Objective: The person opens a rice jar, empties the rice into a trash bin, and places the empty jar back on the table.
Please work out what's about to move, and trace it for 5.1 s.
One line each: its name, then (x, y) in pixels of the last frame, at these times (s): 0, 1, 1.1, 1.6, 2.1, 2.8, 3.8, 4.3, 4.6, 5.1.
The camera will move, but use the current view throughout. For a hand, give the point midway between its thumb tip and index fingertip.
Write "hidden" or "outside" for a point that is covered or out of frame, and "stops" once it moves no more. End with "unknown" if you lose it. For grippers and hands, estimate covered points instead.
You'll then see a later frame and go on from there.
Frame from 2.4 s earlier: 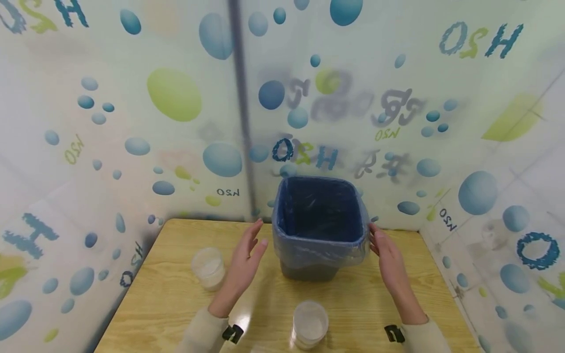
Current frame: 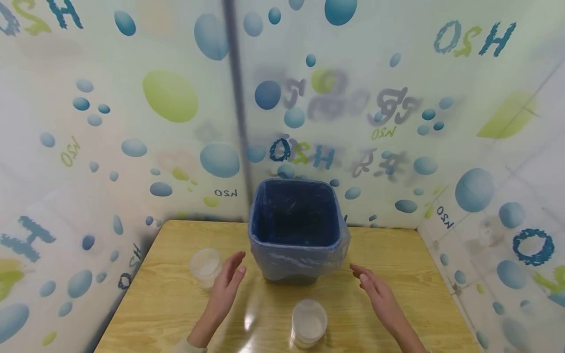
clear plastic rice jar: (308, 326) (308, 326) (308, 326) (305, 324) (304, 305) (300, 280) (298, 266) (298, 267) (296, 266) (290, 256)
clear plastic jar lid: (310, 317) (310, 317) (310, 317) (310, 315) (319, 296) (324, 273) (318, 260) (318, 262) (316, 261) (311, 249)
left hand: (238, 260) (239, 269) (239, 269) (237, 267) (234, 258) (263, 265) (293, 268) (294, 264) (293, 261) (287, 253)
right hand: (351, 271) (300, 318) (298, 319) (298, 314) (306, 295) (314, 264) (307, 252) (306, 254) (306, 253) (304, 232)

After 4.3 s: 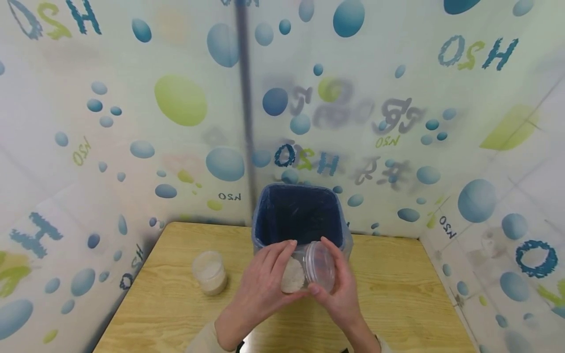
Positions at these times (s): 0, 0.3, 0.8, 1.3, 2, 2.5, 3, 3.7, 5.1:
clear plastic rice jar: (302, 271) (300, 270) (294, 260) (295, 257) (297, 262) (298, 264) (296, 262) (294, 261) (293, 255)
clear plastic jar lid: (321, 267) (319, 265) (314, 253) (316, 249) (315, 251) (314, 252) (314, 253) (312, 255) (313, 249)
left hand: (298, 268) (296, 265) (290, 257) (292, 254) (293, 259) (296, 262) (294, 261) (292, 258) (292, 254)
right hand: (310, 258) (310, 256) (308, 236) (302, 234) (302, 239) (301, 244) (301, 248) (303, 255) (300, 241)

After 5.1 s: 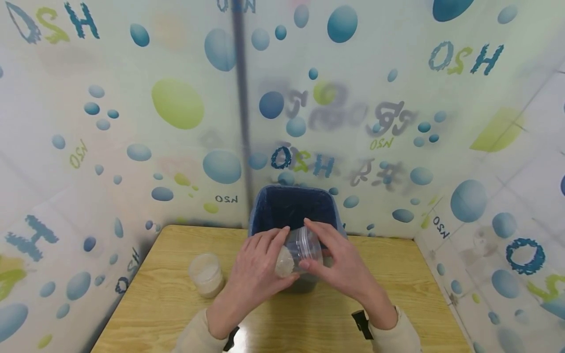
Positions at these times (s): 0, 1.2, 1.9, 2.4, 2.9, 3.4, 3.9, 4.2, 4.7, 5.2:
right hand: (297, 241) (301, 248) (297, 235) (296, 245) (298, 254) (299, 258) (305, 230) (302, 231) (297, 238) (297, 243)

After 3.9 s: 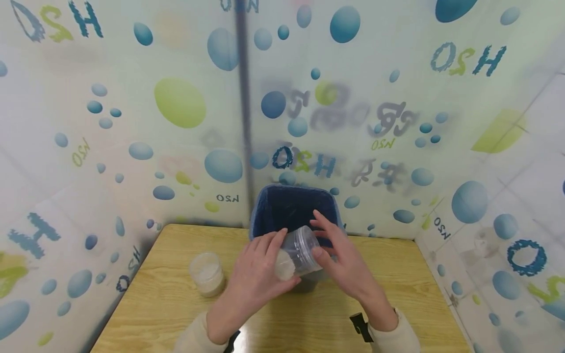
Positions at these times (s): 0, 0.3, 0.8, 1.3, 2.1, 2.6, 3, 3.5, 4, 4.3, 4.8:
clear plastic jar lid: (311, 247) (312, 249) (310, 251) (311, 251) (310, 256) (310, 257) (312, 257) (314, 253) (314, 251) (318, 247) (344, 251)
right hand: (307, 229) (303, 230) (299, 238) (298, 242) (300, 252) (302, 258) (304, 257) (302, 240) (303, 243) (310, 242) (335, 247)

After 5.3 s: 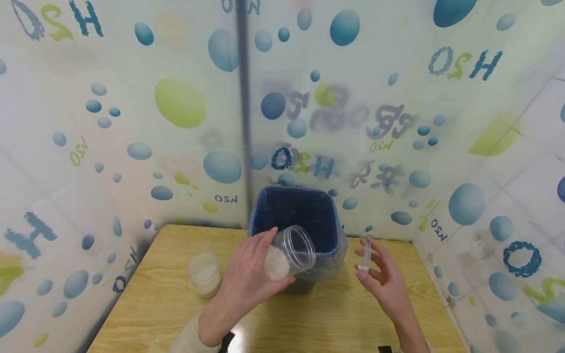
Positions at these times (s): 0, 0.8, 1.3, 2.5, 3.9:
clear plastic rice jar: (286, 255) (281, 254) (280, 254) (275, 252) (235, 230)
clear plastic jar lid: (365, 257) (366, 285) (358, 292) hidden (361, 301)
left hand: (280, 255) (276, 255) (274, 255) (269, 253) (229, 230)
right hand: (357, 254) (356, 275) (349, 287) (357, 279) (332, 234)

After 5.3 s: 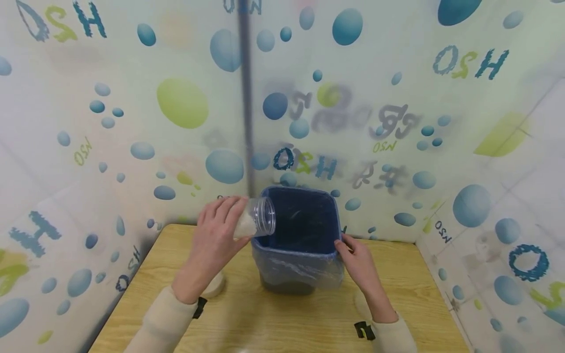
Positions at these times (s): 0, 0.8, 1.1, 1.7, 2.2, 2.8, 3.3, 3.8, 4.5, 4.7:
clear plastic rice jar: (251, 220) (261, 220) (264, 219) (268, 218) (272, 218) (275, 222) stops
left hand: (244, 219) (253, 221) (255, 219) (261, 218) (263, 220) (264, 221) (263, 221) (263, 222) (262, 217) (261, 217)

